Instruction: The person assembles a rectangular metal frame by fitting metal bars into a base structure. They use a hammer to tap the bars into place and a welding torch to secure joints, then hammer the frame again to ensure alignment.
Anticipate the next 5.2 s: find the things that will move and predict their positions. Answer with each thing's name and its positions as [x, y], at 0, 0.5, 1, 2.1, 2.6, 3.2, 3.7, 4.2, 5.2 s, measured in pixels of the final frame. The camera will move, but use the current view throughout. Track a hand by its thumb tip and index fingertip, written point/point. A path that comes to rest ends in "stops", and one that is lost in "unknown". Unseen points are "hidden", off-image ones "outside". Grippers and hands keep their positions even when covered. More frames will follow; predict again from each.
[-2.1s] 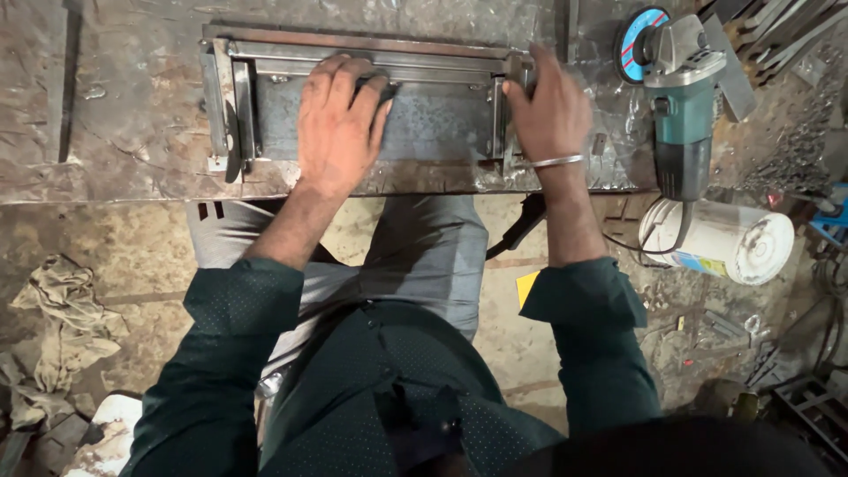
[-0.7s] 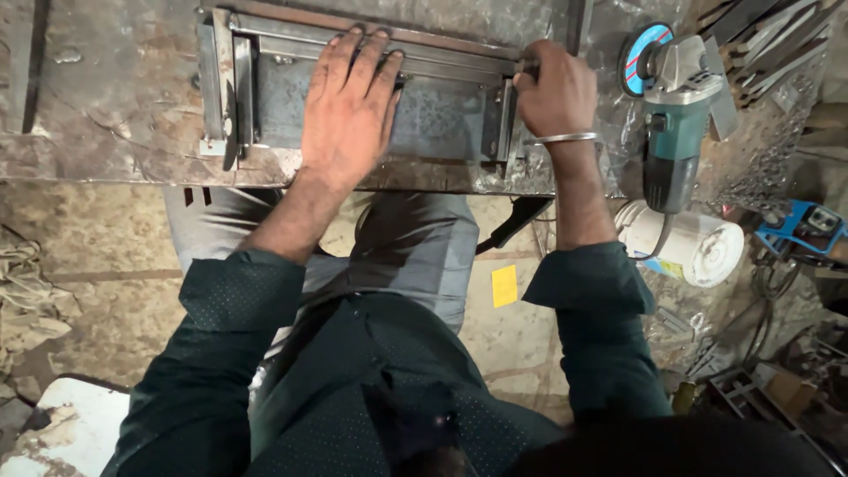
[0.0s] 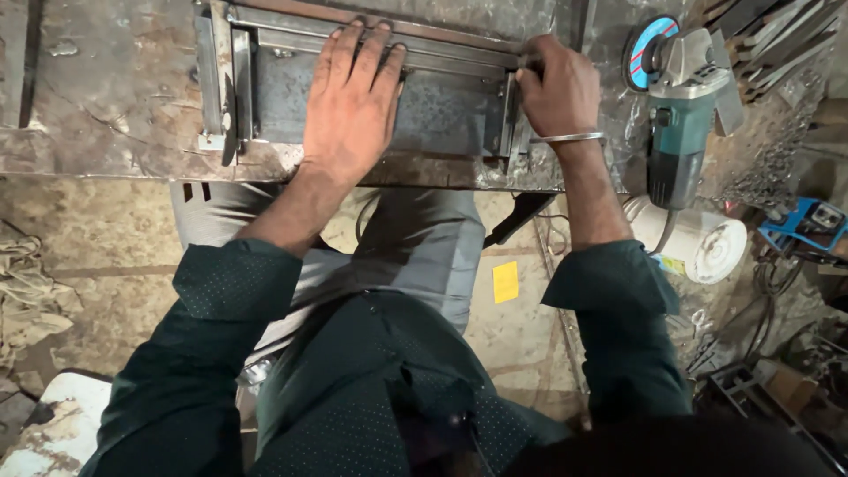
short square steel bar: [518, 122] [517, 125] [518, 121] [508, 118] [511, 120] [502, 124] [504, 128] [495, 124] [478, 117]
left hand: [399, 88]/[394, 52] [401, 88]/[397, 52] [469, 58]/[470, 37] [470, 50]/[470, 46] [492, 52]/[494, 51] [489, 63]/[491, 59] [491, 61]/[490, 59] [489, 64]/[489, 62] [451, 60]/[448, 61]
right hand: [519, 71]/[528, 52] [523, 69]/[531, 56] [520, 71]/[532, 55] [515, 68]/[525, 53] [511, 100]/[528, 85] [508, 84]/[526, 55] [498, 78]/[524, 49] [493, 78]/[517, 57] [466, 176]/[482, 161]

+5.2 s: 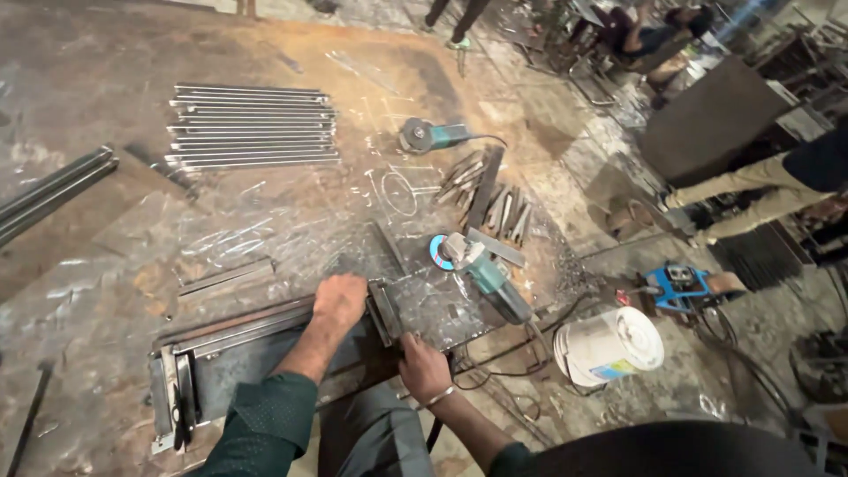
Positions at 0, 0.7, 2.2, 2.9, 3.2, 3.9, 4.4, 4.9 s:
short square steel bar: [388, 315] [384, 309] [394, 297] stops
left hand: [357, 291]/[357, 292] [356, 296]/[355, 293] [362, 285]/[365, 274] [366, 281]/[368, 269] [367, 272]/[378, 261] stops
right hand: [402, 359]/[407, 343] [390, 327]/[402, 327] [405, 323]/[412, 323] [398, 321]/[396, 295] stops

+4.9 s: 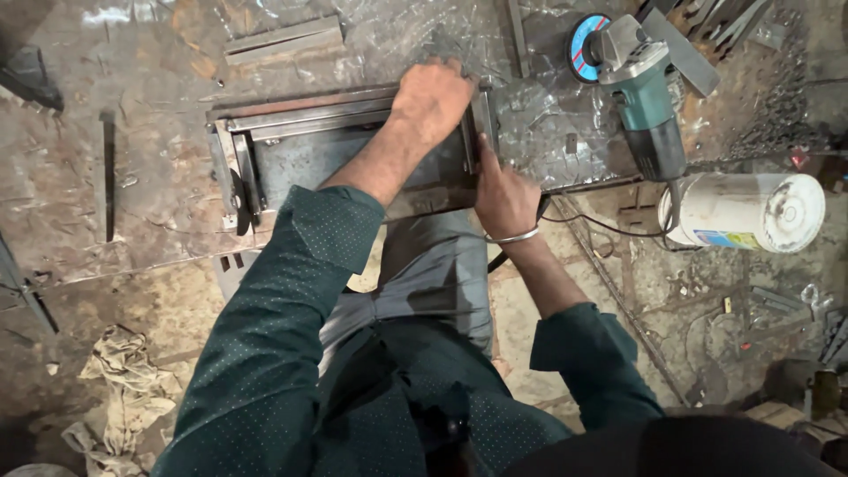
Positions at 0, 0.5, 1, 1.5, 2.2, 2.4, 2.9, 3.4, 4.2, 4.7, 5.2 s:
flat steel bar used as a hammer: [518, 34] [518, 34] [518, 34] [518, 34] [518, 34] [518, 34] [568, 52] [551, 66] [539, 48] [504, 63] [513, 48]
left hand: [457, 92]/[466, 82] [459, 92]/[468, 82] [453, 92]/[460, 85] [451, 99]/[458, 84] [462, 92]/[469, 82] [464, 89]/[468, 79] [460, 97]/[459, 75] [477, 187]/[486, 147] [480, 200]/[482, 149] [476, 200]/[484, 152] [477, 194]/[482, 152]
right hand: [482, 170]/[484, 133] [484, 172]/[487, 131] [488, 163]/[497, 127] [491, 164]/[493, 131] [485, 175]/[486, 138] [520, 96]/[535, 81] [570, 58]/[594, 49] [537, 67]/[559, 55] [538, 44]/[545, 38] [509, 61]/[528, 51] [511, 48]/[519, 48]

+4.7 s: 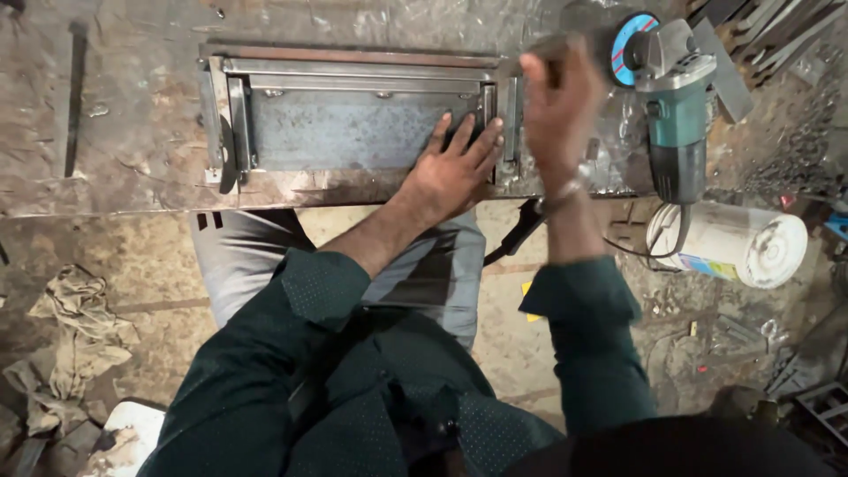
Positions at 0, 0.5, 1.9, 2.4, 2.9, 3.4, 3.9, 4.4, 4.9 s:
flat steel bar used as a hammer: [550, 50] [565, 35] [561, 31] [552, 41] [596, 101] [538, 95] [563, 34] [571, 32] [560, 28]
left hand: [482, 191]/[497, 142] [484, 185]/[496, 143] [487, 181]/[501, 142] [485, 181]/[496, 142] [491, 182]/[499, 161] [489, 182]/[494, 167] [488, 184]/[497, 163] stops
right hand: [543, 49]/[564, 41] [548, 36]/[556, 37] [545, 41]/[563, 34] [536, 46]/[552, 48] [579, 106]/[597, 93] [541, 101]/[553, 95] [552, 45]/[562, 37] [562, 51]/[574, 42] [549, 52]/[562, 47]

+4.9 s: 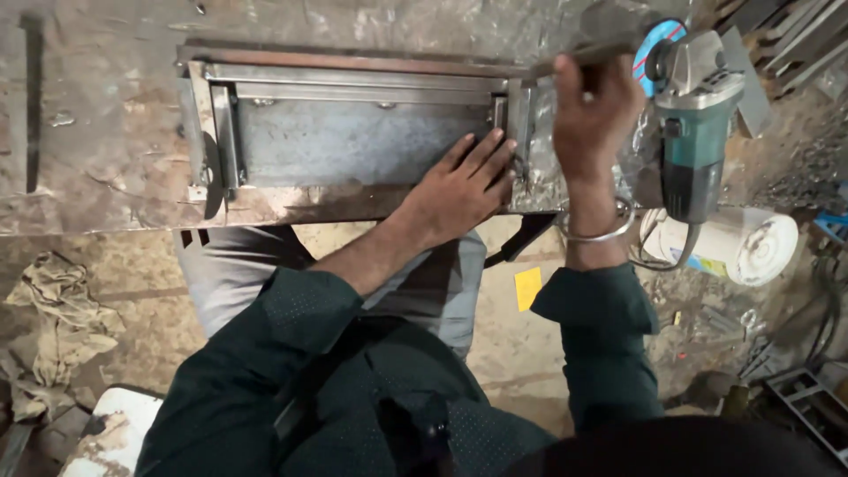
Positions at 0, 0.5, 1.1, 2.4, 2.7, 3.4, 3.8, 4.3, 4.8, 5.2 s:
flat steel bar used as a hammer: [583, 60] [635, 98] [604, 107] [552, 142] [549, 141] [599, 138] [621, 158] [626, 152] [602, 156] [608, 163]
left hand: [492, 199]/[504, 175] [492, 198]/[507, 175] [492, 197]/[500, 182] [486, 207]/[497, 193] [487, 205]/[497, 194] [489, 194]/[497, 169] [461, 169]/[463, 149] [461, 165]/[463, 148] [503, 164]/[510, 102] [489, 168]/[520, 106]
right hand: [564, 64]/[579, 60] [572, 86]/[584, 81] [586, 106]/[604, 98] [551, 144]/[561, 136] [547, 143]/[555, 138] [590, 131]/[601, 123] [610, 148]/[622, 144] [617, 146]/[628, 142] [596, 152]/[600, 147] [597, 155]/[604, 145]

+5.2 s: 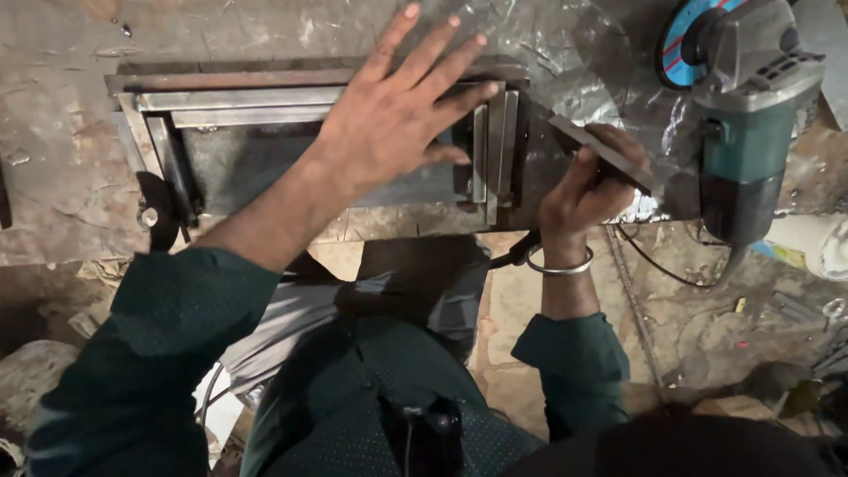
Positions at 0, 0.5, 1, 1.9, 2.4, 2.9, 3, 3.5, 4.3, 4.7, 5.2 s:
flat steel bar used as a hammer: [606, 155] [595, 122] [562, 101] [532, 79] [576, 53] [613, 86] [616, 96] [611, 135] [603, 56] [529, 36] [521, 55]
left hand: [459, 161]/[493, 83] [487, 173]/[425, 68] [479, 171]/[416, 66] [404, 92]/[399, 72] [405, 89]/[392, 75] [409, 89]/[403, 72] [437, 107]/[437, 69] [488, 138]/[499, 77] [414, 75]/[383, 43] [411, 70]/[381, 44] [406, 73]/[384, 37]
right hand: [589, 146]/[602, 130] [581, 122]/[599, 105] [537, 95]/[551, 77] [519, 81]/[538, 74] [549, 59]/[585, 43] [583, 78]/[600, 73] [596, 90]/[616, 88] [597, 123]/[607, 108] [629, 19]/[600, 50] outside/[541, 44] [535, 24]/[539, 70]

